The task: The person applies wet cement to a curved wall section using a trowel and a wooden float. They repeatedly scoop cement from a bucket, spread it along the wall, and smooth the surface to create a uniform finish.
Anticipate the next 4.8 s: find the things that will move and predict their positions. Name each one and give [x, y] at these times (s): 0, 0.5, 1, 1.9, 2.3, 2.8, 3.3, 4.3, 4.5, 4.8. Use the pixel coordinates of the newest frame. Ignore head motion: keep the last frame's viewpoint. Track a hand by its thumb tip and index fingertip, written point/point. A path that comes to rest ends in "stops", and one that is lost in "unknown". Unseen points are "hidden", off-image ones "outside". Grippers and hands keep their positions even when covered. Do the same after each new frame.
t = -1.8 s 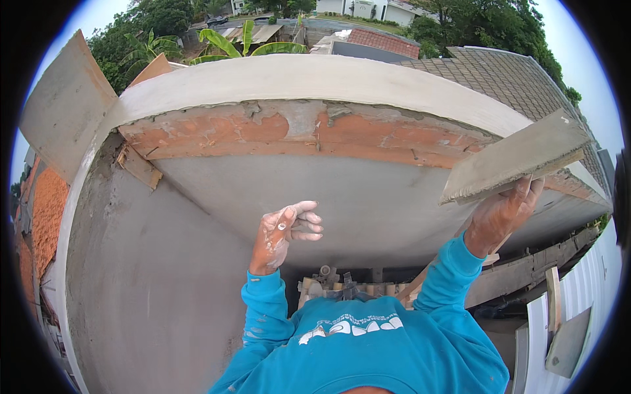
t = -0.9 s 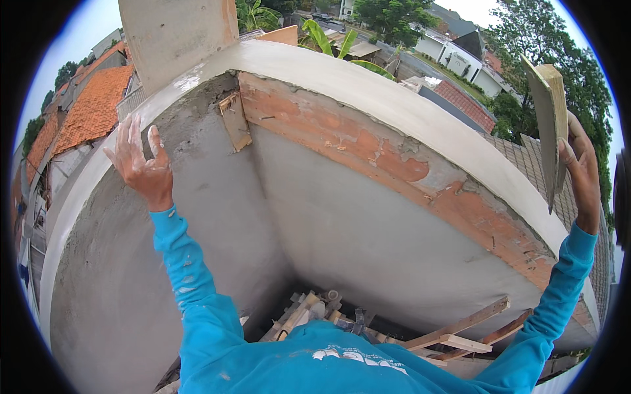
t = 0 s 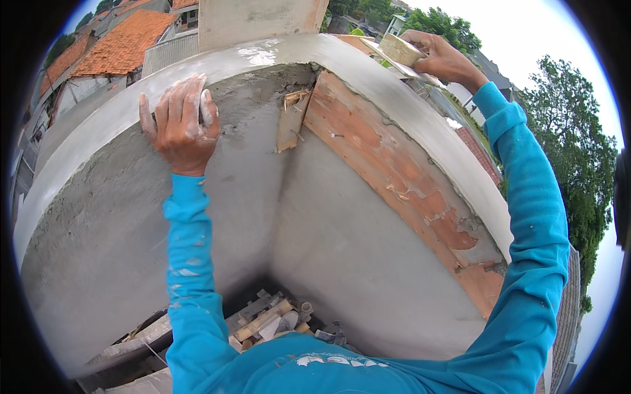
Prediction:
wooden plastering float: [404, 59] [362, 65] [501, 221] [316, 40] [368, 62] [335, 50] [481, 201] [426, 118] [420, 109] [467, 174]
right hand: [414, 65]/[395, 44] [370, 63]/[349, 48] [503, 215]/[500, 200] [324, 36]/[306, 25] [387, 55]/[365, 39] [346, 48]/[325, 37] [490, 200]/[483, 184] [444, 122]/[425, 94] [422, 115]/[413, 84] [474, 187]/[470, 152]

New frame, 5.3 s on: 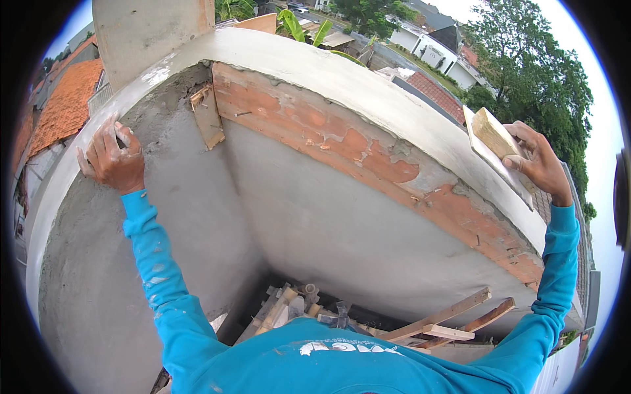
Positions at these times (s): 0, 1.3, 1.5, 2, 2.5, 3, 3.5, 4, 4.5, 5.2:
wooden plastering float: [497, 153] [481, 170] [409, 120] [244, 39] [431, 131] [554, 221] [527, 210] [337, 249] [146, 97] [195, 33]
left hand: [114, 128]/[112, 118] [113, 130]/[110, 119] [114, 133]/[110, 120] [117, 135]/[114, 119] [105, 133]/[102, 123] [115, 127]/[110, 120] [163, 176]/[154, 154] [281, 289]/[301, 257] [131, 118]/[139, 104] [199, 29]/[175, 37]
right hand: [501, 164]/[500, 129] [496, 180]/[481, 156] [428, 119]/[403, 100] [255, 33]/[236, 28] [456, 132]/[424, 109] [563, 235]/[567, 208] [553, 243]/[551, 211] [371, 241]/[338, 213] [428, 256]/[428, 247] [462, 260]/[468, 264]

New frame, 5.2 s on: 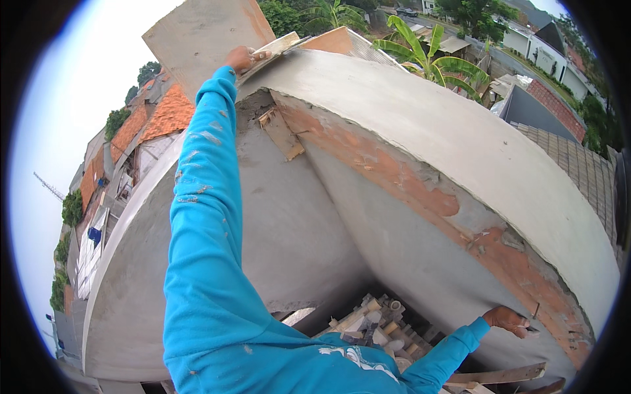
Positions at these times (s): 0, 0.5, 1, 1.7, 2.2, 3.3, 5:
wooden plastering float: [271, 56] [286, 61] [313, 68] [390, 58] [282, 61] [600, 264] [448, 385]
left hand: [271, 53]/[255, 60] [286, 63]/[267, 62] [318, 72]/[289, 68] [398, 67]/[355, 48] [285, 62]/[264, 63] [601, 265]/[595, 241] [412, 391]/[443, 377]
right hand: [529, 324]/[536, 331] [524, 324]/[521, 333] [526, 320]/[533, 328] [527, 318]/[536, 326] [519, 324]/[518, 321] [523, 312]/[533, 320] outside/[449, 378]

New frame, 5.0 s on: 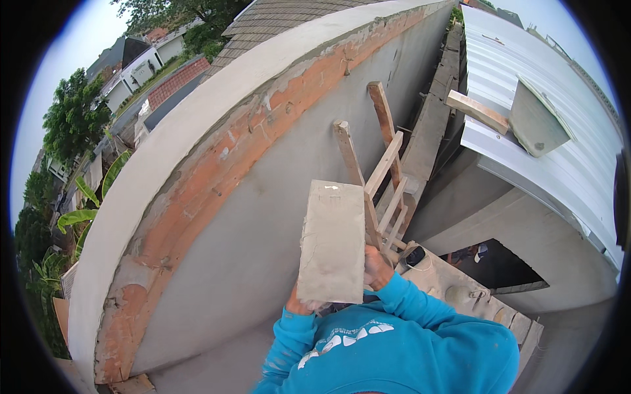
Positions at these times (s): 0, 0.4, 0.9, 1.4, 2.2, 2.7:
wooden plastering float: [332, 241] [313, 239] [300, 244] [314, 266] [321, 277] [361, 269]
left hand: [336, 280]/[324, 249] [320, 271]/[305, 243] [306, 275]/[292, 254] [312, 285]/[308, 274] [312, 276]/[314, 277] [352, 268]/[357, 270]
right hand: [350, 243]/[327, 241] [401, 196]/[391, 190] [449, 182]/[443, 178] [388, 282]/[393, 284] [370, 291]/[378, 293] [386, 293]/[393, 286]

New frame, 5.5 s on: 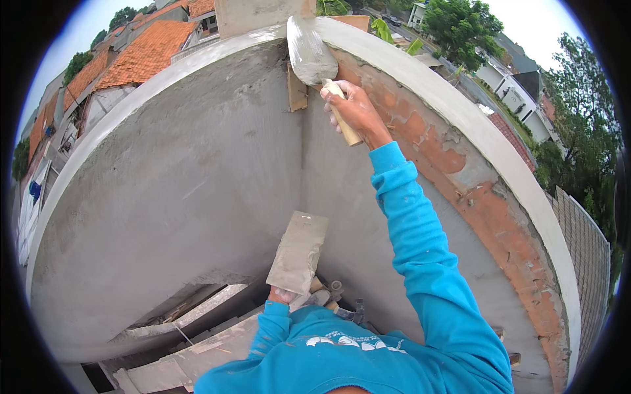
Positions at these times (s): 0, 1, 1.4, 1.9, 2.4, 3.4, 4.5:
wooden plastering float: [298, 252] [327, 242] [362, 242] [384, 257] [405, 276] [406, 294] [402, 273]
steel trowel with wooden handle: [318, 67] [380, 103] [421, 134] [465, 174] [497, 218] [427, 288] [527, 367]
left hand: [279, 259]/[292, 250] [308, 244]/[323, 238] [346, 244]/[361, 240] [367, 262]/[380, 257] [389, 279]/[401, 278] [394, 298]/[408, 294] [386, 273]/[396, 279]
right hand: [322, 92]/[325, 92] [377, 158]/[387, 142] [416, 194]/[424, 177] [455, 237]/[462, 218] [486, 277]/[493, 258] [427, 328]/[445, 312] [516, 369]/[517, 361]

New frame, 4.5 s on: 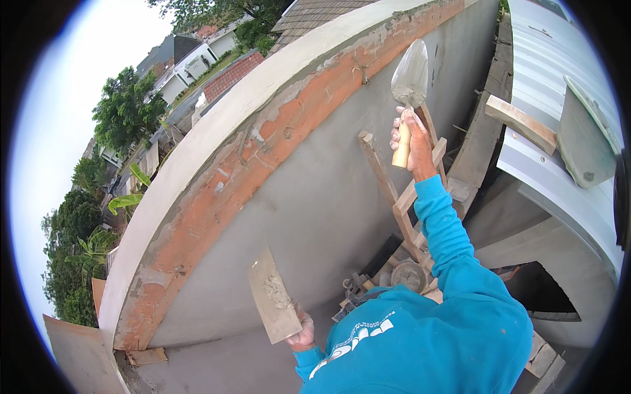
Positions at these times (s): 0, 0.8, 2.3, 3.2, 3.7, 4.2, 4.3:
wooden plastering float: [273, 295] [291, 284] [288, 288] [291, 286] [302, 275] [288, 284] [283, 288]
steel trowel with wooden handle: [409, 92] [427, 38] [396, 49] [430, 25] [417, 41] [387, 70] [390, 69]
left hand: [272, 312]/[278, 301] [287, 298]/[293, 288] [283, 304]/[288, 293] [284, 302]/[292, 291] [293, 295]/[299, 282] [283, 305]/[287, 290] [281, 307]/[284, 293]
right hand: [409, 113]/[400, 109] [428, 42]/[418, 46] [401, 71]/[391, 71] [441, 27]/[437, 36] [444, 51]/[428, 59] [401, 90]/[385, 86] [401, 87]/[385, 82]

